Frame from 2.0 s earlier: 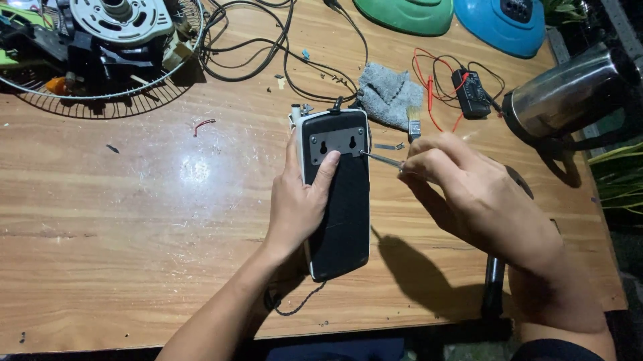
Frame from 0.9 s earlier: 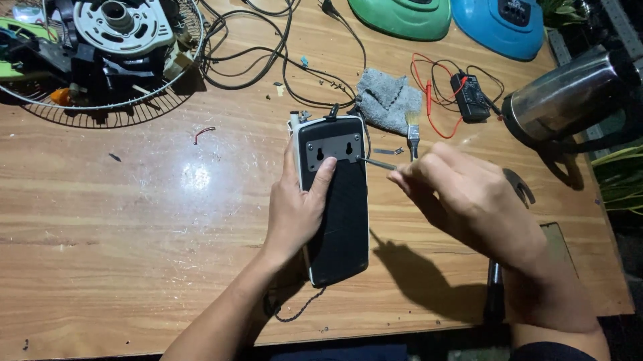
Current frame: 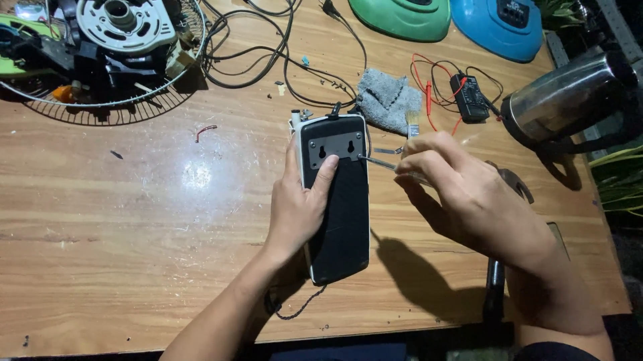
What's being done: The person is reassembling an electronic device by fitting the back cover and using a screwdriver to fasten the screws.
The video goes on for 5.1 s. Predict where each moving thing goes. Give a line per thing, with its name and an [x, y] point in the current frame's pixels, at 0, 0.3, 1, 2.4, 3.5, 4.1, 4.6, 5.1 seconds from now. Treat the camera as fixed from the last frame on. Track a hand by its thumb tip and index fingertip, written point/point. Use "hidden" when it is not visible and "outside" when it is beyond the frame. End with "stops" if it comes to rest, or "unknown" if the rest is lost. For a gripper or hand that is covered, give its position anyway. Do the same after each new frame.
clear-handled screwdriver: [397, 167] [397, 166] [395, 168] [396, 164] [406, 141] stops
right hand: [403, 180]/[406, 169] [393, 172]/[407, 166] [397, 178]/[405, 166] [394, 173]/[405, 164] [409, 150]/[416, 138] [406, 155]/[412, 143] [404, 151]/[416, 142] [411, 149]/[427, 143]

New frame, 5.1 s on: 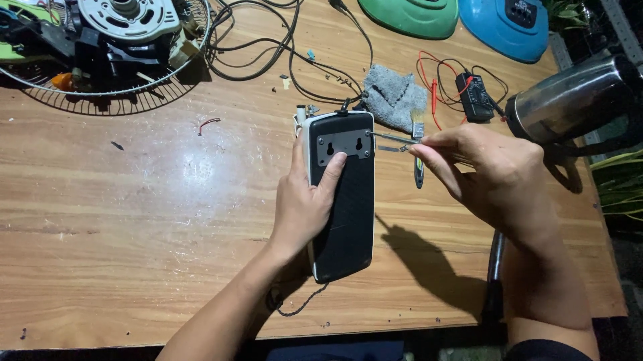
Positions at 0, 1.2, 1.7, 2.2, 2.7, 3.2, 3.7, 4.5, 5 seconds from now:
clear-handled screwdriver: [411, 141] [409, 143] [410, 143] [408, 139] [381, 146] [368, 145] [368, 146] [367, 145] [354, 156]
right hand: [419, 148]/[436, 142] [418, 145]/[435, 142] [421, 155]/[423, 140] [410, 143]/[421, 136] [390, 159]/[391, 147] [381, 157]/[379, 143] [382, 157]/[382, 143] [380, 157]/[381, 145] [379, 174]/[360, 154]

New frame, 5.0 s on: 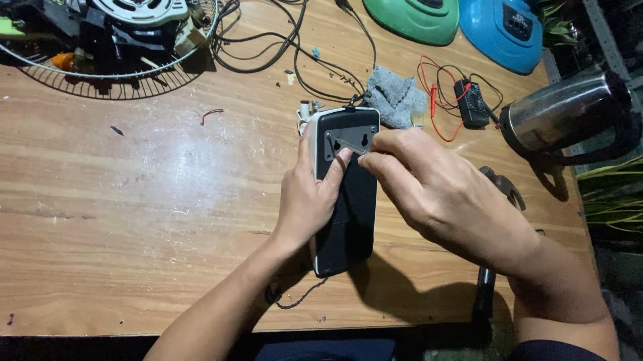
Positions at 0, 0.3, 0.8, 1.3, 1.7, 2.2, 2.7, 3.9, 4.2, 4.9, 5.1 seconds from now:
black and white wall fan base: [344, 192] [344, 192] [344, 192] [344, 191] [344, 191] [343, 192] [344, 191] [344, 192] [345, 192] [302, 185] [234, 204]
clear-handled screwdriver: [363, 153] [357, 148] [380, 140] [417, 155] [415, 160] [414, 166] [415, 163] [415, 163] [412, 160] [418, 191] [389, 206]
left hand: [345, 156]/[312, 120] [347, 157]/[313, 120] [345, 154]/[311, 118] [347, 154]/[317, 117] [347, 155]/[315, 116] [346, 155]/[315, 117] [344, 155]/[313, 117] [345, 158]/[314, 120] [346, 158]/[315, 121] [305, 145]/[275, 105] [211, 172]/[199, 158]
right hand: [386, 173]/[369, 152] [384, 166]/[365, 146] [396, 144]/[396, 130] [431, 168]/[431, 157] [426, 172]/[426, 161] [424, 178]/[422, 170] [426, 179]/[423, 174] [424, 175]/[425, 170] [418, 168]/[426, 166] [425, 195]/[426, 193] [396, 211]/[393, 207]

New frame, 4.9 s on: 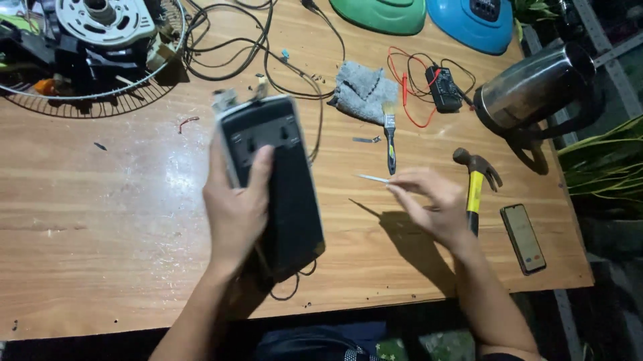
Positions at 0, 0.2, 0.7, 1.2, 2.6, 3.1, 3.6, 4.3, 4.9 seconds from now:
black and white wall fan base: [271, 186] [216, 207] [182, 220] [204, 206] [260, 184] [259, 184] [262, 185] stops
clear-handled screwdriver: [388, 182] [364, 197] [354, 205] hidden [350, 229] [350, 229] [350, 229] [350, 229] [357, 195]
small metal screw: hidden [305, 171] [305, 171] hidden hidden hidden [221, 175] [235, 173] [240, 173]
left hand: [269, 151]/[241, 119] [193, 181]/[182, 170] [143, 210]/[134, 194] [219, 202]/[146, 178] [278, 182]/[207, 157] [281, 180]/[207, 155] [282, 186]/[214, 158] [285, 183]/[215, 159] [283, 183]/[209, 158]
right hand: [391, 184]/[391, 183] [369, 201]/[365, 198] [360, 210]/[357, 203] [295, 184]/[294, 172] [234, 171]/[224, 168] [233, 173]/[226, 167] [231, 170]/[236, 166] [344, 207]/[345, 185] [379, 199]/[379, 193]

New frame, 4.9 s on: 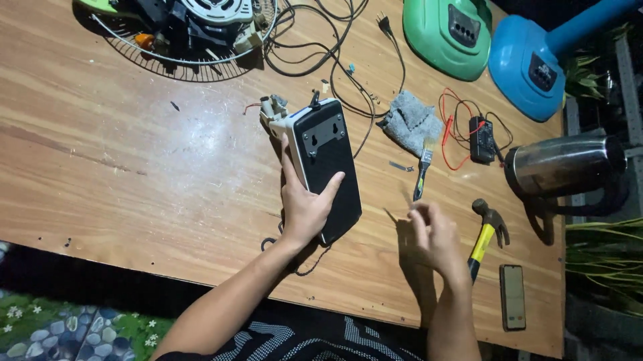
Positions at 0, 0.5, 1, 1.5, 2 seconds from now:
clear-handled screwdriver: [412, 206] [378, 177] [381, 173] [372, 171] [367, 169]
right hand: [409, 214]/[410, 208] [379, 183]/[376, 179] [376, 180]/[373, 176] [371, 179]/[366, 176] [365, 182]/[365, 172]

